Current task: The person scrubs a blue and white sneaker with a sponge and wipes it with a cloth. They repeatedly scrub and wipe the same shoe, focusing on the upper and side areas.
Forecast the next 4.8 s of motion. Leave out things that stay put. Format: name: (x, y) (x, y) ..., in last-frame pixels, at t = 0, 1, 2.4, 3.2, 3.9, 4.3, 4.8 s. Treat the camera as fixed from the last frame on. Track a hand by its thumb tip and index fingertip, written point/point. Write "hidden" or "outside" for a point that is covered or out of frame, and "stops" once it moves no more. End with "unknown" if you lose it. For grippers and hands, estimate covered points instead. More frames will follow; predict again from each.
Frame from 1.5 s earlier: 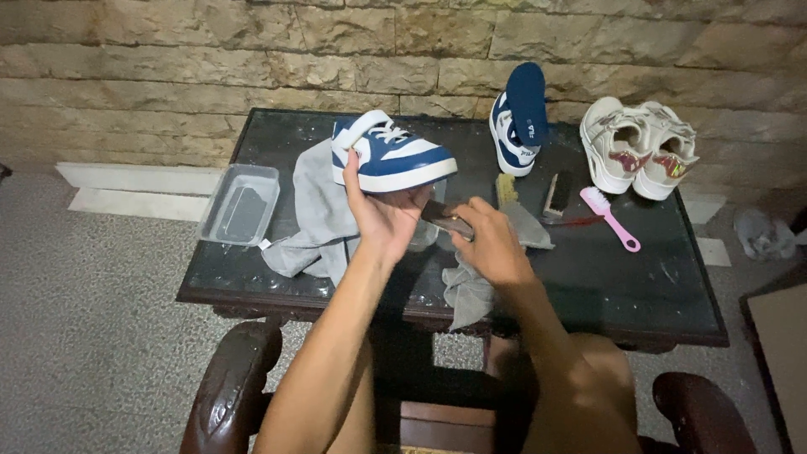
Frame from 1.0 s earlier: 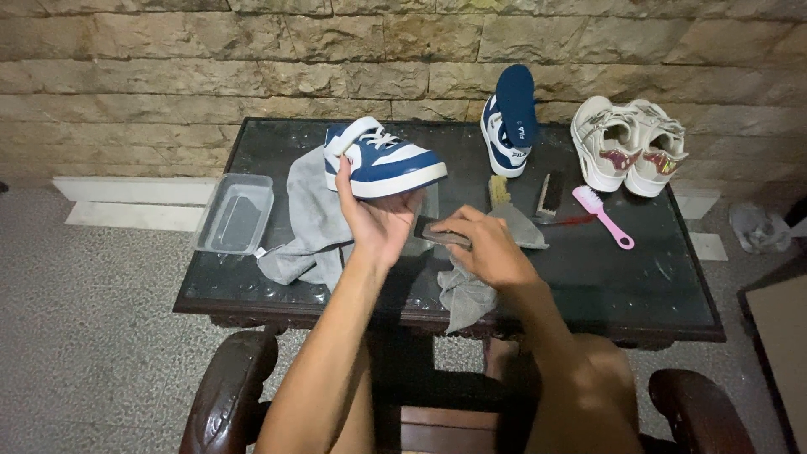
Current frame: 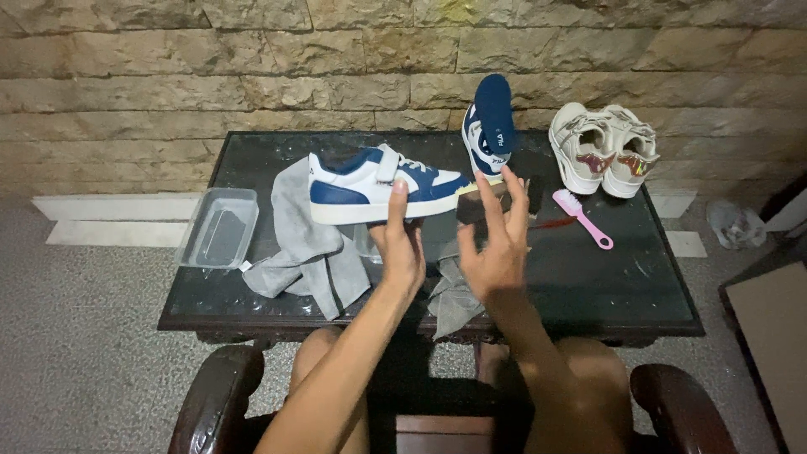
blue and white sneaker: (385, 188) (391, 195) (398, 197) (404, 197) (419, 198) (418, 197) (399, 196)
brown scrub brush with yellow bristles: (488, 202) (473, 215) (481, 217) (494, 211) (474, 225) (482, 223) (486, 219)
left hand: (405, 176)/(383, 173) (423, 184)/(394, 173) (415, 192)/(404, 181) (423, 189)/(405, 178) (430, 194)/(424, 188) (430, 188)/(427, 184) (410, 190)/(409, 181)
right hand: (466, 222)/(476, 173) (439, 227)/(450, 195) (445, 229)/(458, 203) (458, 216)/(469, 194) (439, 235)/(447, 210) (448, 228)/(457, 202) (448, 224)/(460, 201)

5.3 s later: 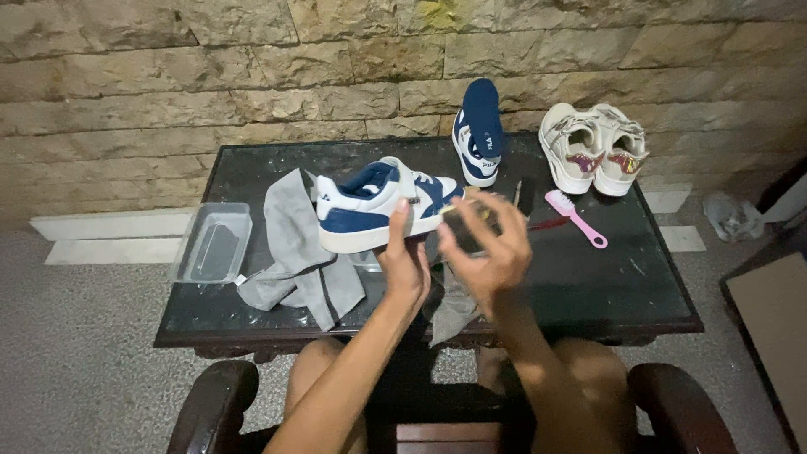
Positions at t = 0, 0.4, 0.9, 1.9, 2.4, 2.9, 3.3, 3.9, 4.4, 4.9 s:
brown scrub brush with yellow bristles: (473, 221) (494, 212) (461, 230) (470, 222) (466, 226) (476, 223) (458, 228) (455, 230) (465, 226) (466, 225)
left hand: (404, 201)/(394, 191) (404, 202)/(396, 192) (409, 203)/(398, 190) (394, 196)/(390, 184) (407, 200)/(392, 183) (419, 197)/(397, 183) (400, 194)/(388, 184) (397, 199)/(393, 193) (406, 197)/(410, 192) (388, 194)/(402, 188)
right hand: (441, 225)/(450, 200) (462, 216)/(477, 191) (427, 238)/(435, 209) (437, 223)/(449, 199) (427, 235)/(439, 207) (443, 221)/(452, 198) (421, 239)/(429, 211) (418, 241)/(424, 218) (432, 239)/(436, 215) (429, 232)/(437, 208)

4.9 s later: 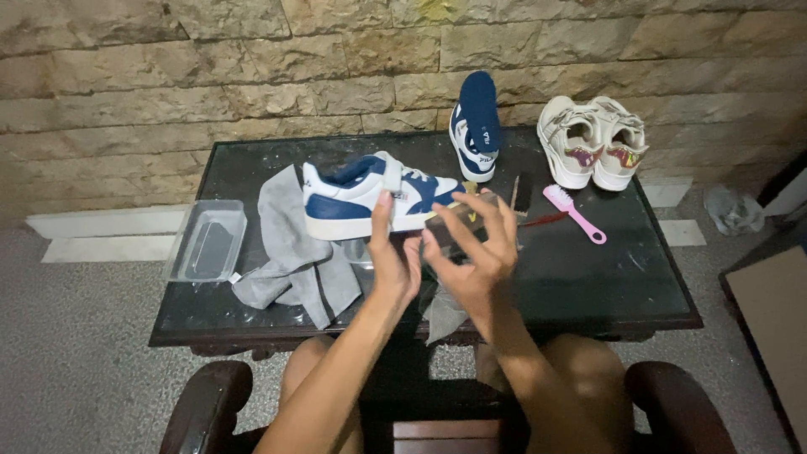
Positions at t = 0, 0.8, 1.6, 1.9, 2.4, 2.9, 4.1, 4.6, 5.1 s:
blue and white sneaker: (377, 199) (383, 194) (383, 192) (379, 192) (392, 193) (390, 194) (385, 192) (396, 192) (385, 189)
brown scrub brush with yellow bristles: (463, 222) (505, 211) (493, 218) (499, 220) (485, 222) (514, 213) (474, 224) (476, 224) (479, 214)
left hand: (383, 190)/(398, 184) (359, 186)/(388, 174) (377, 191)/(396, 178) (362, 186)/(390, 170) (390, 192)/(408, 180) (367, 189)/(396, 176) (370, 190)/(396, 175) (392, 186)/(414, 179) (373, 185)/(399, 172)
right hand: (425, 229)/(433, 205) (484, 204)/(491, 180) (464, 224)/(475, 201) (469, 227)/(482, 201) (445, 233)/(460, 210) (487, 206)/(503, 188) (434, 237)/(446, 216) (436, 235)/(449, 210) (445, 225)/(456, 200)

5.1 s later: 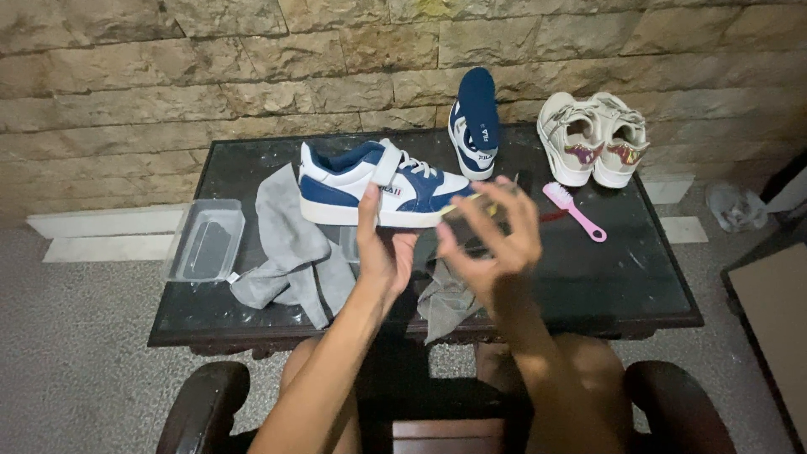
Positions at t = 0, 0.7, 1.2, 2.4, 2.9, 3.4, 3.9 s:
brown scrub brush with yellow bristles: (477, 216) (464, 235) (501, 217) (521, 261) (527, 264) stops
left hand: (370, 186)/(396, 173) (394, 194)/(411, 184) (368, 186)/(392, 172) (344, 183)/(386, 177) (334, 185)/(379, 178) (332, 188)/(378, 173) (385, 188)/(405, 169)
right hand: (442, 226)/(453, 201) (422, 244)/(435, 216) (475, 204)/(486, 181) (517, 236)/(521, 240) (531, 233)/(534, 224) (503, 209)/(493, 212) (502, 212)/(485, 207)

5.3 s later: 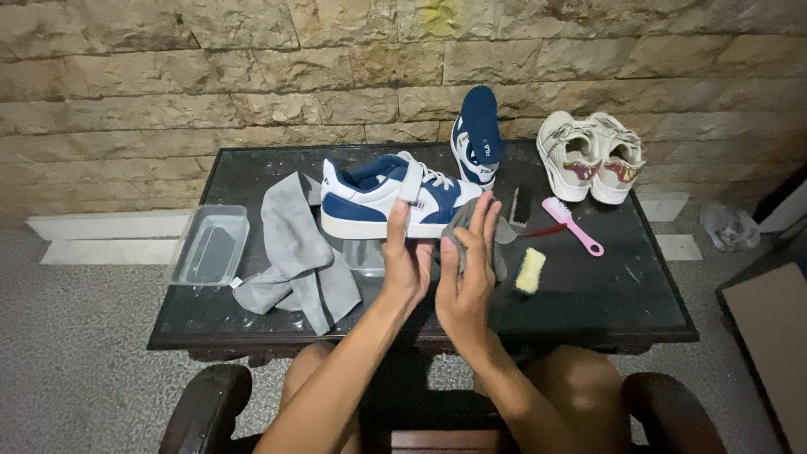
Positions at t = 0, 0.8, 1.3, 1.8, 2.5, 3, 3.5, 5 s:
blue and white sneaker: (398, 201) (401, 204) (389, 201) (396, 205) (376, 199) (400, 208) (406, 213) (385, 204)
dark grey cloth: (475, 242) (430, 236) (450, 252) (468, 236) (435, 242) (485, 244) (490, 252) (473, 256)
left hand: (403, 201)/(408, 184) (395, 191)/(433, 203) (372, 190)/(398, 180) (406, 205)/(403, 196) (361, 188)/(397, 192) (400, 200)/(413, 197) (384, 221)/(404, 200) (335, 187)/(378, 169)
right hand: (448, 244)/(449, 231) (418, 250)/(412, 228) (466, 237)/(450, 239) (484, 238)/(496, 229) (440, 257)/(438, 256) (483, 219)/(522, 190) (517, 211)/(533, 205) (483, 227)/(478, 198)

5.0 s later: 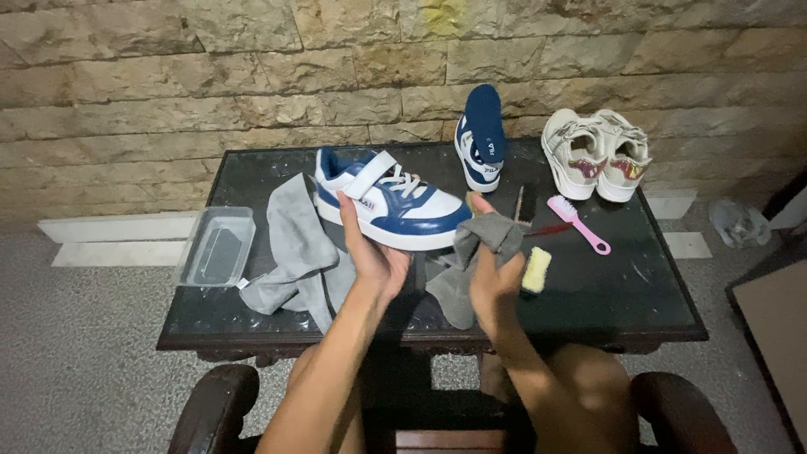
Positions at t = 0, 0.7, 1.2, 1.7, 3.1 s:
blue and white sneaker: (388, 203) (399, 204) (394, 201) (398, 206) (410, 205)
dark grey cloth: (477, 255) (463, 269) (466, 290) stops
left hand: (339, 187)/(382, 169) (352, 188)/(391, 175) (337, 194)/(385, 183) (346, 189)/(390, 180) (384, 200)/(410, 186)
right hand: (487, 226)/(482, 196) (480, 230)/(476, 202) (475, 237)/(471, 204) (488, 214)/(474, 195) (460, 236)/(491, 188)

